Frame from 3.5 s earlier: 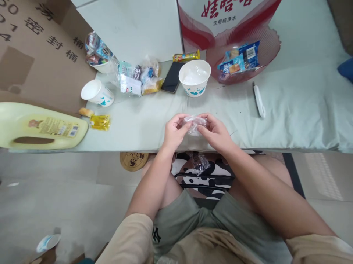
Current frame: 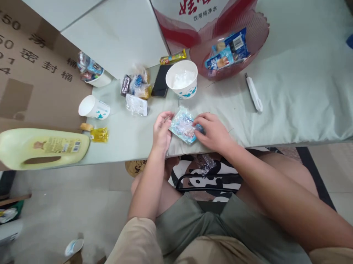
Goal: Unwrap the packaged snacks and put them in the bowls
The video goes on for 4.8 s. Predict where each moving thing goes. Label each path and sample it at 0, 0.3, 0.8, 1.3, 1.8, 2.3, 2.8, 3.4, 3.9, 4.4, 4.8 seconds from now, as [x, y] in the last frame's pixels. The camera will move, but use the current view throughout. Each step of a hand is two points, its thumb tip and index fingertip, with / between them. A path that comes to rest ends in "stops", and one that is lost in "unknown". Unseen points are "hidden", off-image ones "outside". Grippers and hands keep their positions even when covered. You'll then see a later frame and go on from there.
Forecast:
teal snack packet: [184, 126] [182, 128] [185, 127] [183, 128] [180, 121] [186, 125] [174, 120] [162, 114] [192, 133] [196, 125] [197, 126]
white utility knife: [254, 93] [254, 93] [254, 93] [254, 93] [254, 93] [254, 93] [234, 110] [208, 123] [223, 114] stops
left hand: [173, 121]/[174, 116] [177, 124]/[179, 122] [185, 133]/[190, 127] [176, 126]/[172, 124] [181, 131]/[171, 120] [185, 133]/[183, 123] [179, 124]/[175, 119] [164, 118]/[161, 112] [184, 126]/[179, 120] [174, 125]/[169, 117] [189, 130]/[183, 138]
right hand: [196, 131]/[191, 127] [188, 134]/[186, 126] [189, 133]/[188, 119] [191, 132]/[186, 128] [190, 130]/[186, 119] [205, 120]/[204, 114] [241, 120]/[238, 112] [220, 125]/[216, 122] [207, 137]/[203, 122] [221, 132]/[215, 119] [203, 156]/[198, 157]

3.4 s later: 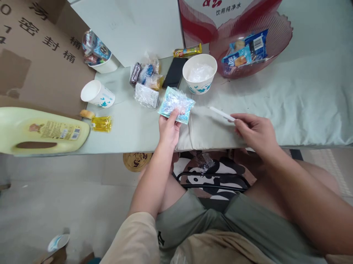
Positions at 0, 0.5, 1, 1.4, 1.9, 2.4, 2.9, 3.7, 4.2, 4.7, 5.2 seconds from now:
teal snack packet: [176, 106] [206, 127] [211, 119] [211, 121] [214, 117] [228, 113] [268, 30] [237, 50] stops
clear plastic wrap sheet: hidden [195, 118] [194, 113] [197, 112] [206, 131] [204, 131] [203, 123] [210, 120] [209, 124] [205, 126] [212, 124]
white utility knife: [226, 117] [254, 106] stops
left hand: [180, 108]/[173, 103] [200, 119]/[192, 113] [186, 118]/[181, 110] [202, 124]/[194, 132] [201, 128]/[199, 133] [185, 117]/[186, 120] [180, 117]/[180, 121] [183, 109]/[185, 113] [177, 111]/[168, 110] [176, 112]/[176, 113] [187, 117]/[180, 106]
right hand: [235, 122]/[229, 118] [221, 132]/[218, 117] [236, 127]/[231, 114] [215, 151]/[209, 151] [216, 133]/[216, 119] [237, 118]/[235, 121] [290, 43]/[291, 51] [235, 111]/[236, 98] [240, 112]/[247, 95] [233, 124]/[240, 100] [212, 146]/[207, 135]

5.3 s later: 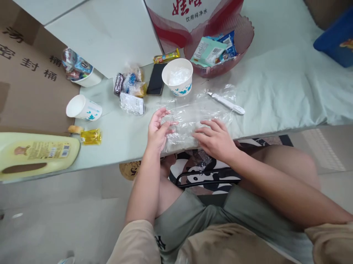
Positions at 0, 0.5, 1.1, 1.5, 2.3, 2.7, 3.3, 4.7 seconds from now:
clear plastic wrap sheet: [196, 122] [195, 124] [190, 130] [189, 126] [182, 126] [189, 129] [194, 131] [259, 249]
left hand: [171, 119]/[164, 109] [165, 121]/[156, 108] [159, 130]/[152, 111] [157, 130]/[148, 112] [149, 128]/[140, 114] [155, 124]/[145, 111] [169, 133]/[163, 122] [201, 211]/[197, 207]
right hand: [198, 141]/[191, 140] [198, 156]/[195, 159] [219, 121]/[221, 104] [218, 125]/[218, 107] [217, 120]/[217, 105] [222, 118]/[215, 111] [224, 118]/[221, 107] [323, 256]/[311, 227]

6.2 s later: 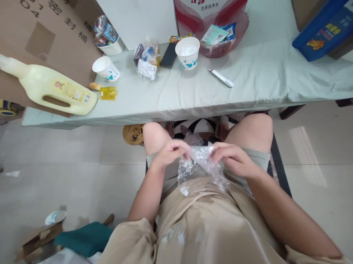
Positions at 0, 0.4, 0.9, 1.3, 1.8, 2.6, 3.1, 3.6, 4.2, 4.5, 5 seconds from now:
clear plastic wrap sheet: [201, 167] [198, 152] [194, 145] [195, 150] [197, 154] [203, 152] [201, 159] [203, 150] [205, 145] [203, 148] [203, 157]
left hand: [189, 151]/[189, 153] [193, 148]/[191, 144] [187, 142]/[186, 141] [188, 144]/[186, 143] [192, 148]/[181, 146] [195, 147]/[194, 146] [189, 149]/[189, 151] [194, 151]/[191, 142] [201, 155]/[198, 143] [204, 153]/[208, 145] [203, 149]/[201, 146]
right hand: [216, 156]/[210, 164] [207, 150]/[209, 133] [216, 141]/[217, 141] [205, 152]/[208, 155] [208, 157]/[211, 146] [210, 152]/[209, 146] [215, 154]/[210, 154] [209, 151]/[213, 140] [210, 149]/[210, 151] [205, 152]/[204, 154] [209, 154]/[211, 138]

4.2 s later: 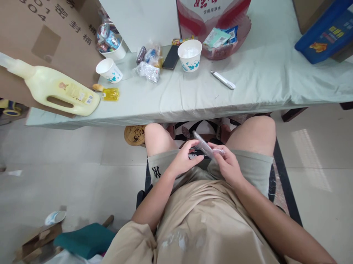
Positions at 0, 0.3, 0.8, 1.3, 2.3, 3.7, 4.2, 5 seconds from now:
clear plastic wrap sheet: [206, 147] [205, 150] [204, 159] [210, 155] [206, 153] [176, 103] [189, 50] [188, 52]
left hand: [202, 156]/[199, 145] [206, 155]/[209, 147] [204, 151]/[202, 148] [205, 156]/[203, 153] [205, 157]/[201, 154] [177, 104]/[171, 104] [187, 68]/[186, 51] [191, 65]/[188, 61]
right hand: [212, 151]/[211, 153] [207, 154]/[205, 156] [211, 156]/[212, 140] [216, 147]/[220, 148] [208, 152]/[209, 158] unknown

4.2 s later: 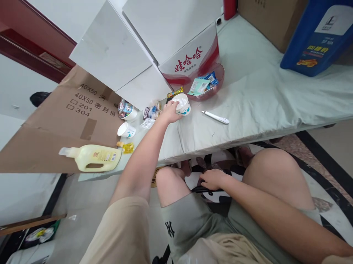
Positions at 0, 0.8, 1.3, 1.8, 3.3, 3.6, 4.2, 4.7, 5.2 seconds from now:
plastic-wrapped white snack packet: [147, 124] [147, 124] [147, 124] [153, 125] [192, 148] [192, 150] [199, 148] [198, 150] [201, 164]
left hand: [181, 117]/[178, 104] [185, 112]/[183, 108] [186, 110]/[184, 108] [155, 125]/[151, 122] [187, 141]/[187, 135] [188, 146]/[195, 142] [197, 157]/[190, 139] [200, 167]/[192, 141] [199, 174]/[199, 145]
right hand: [202, 184]/[202, 181] [200, 187]/[199, 182] [201, 186]/[199, 182] [193, 169]/[189, 165] [198, 156]/[196, 150] [196, 158]/[193, 149] [200, 157]/[198, 154] [198, 159]/[196, 151] [207, 157]/[210, 142]

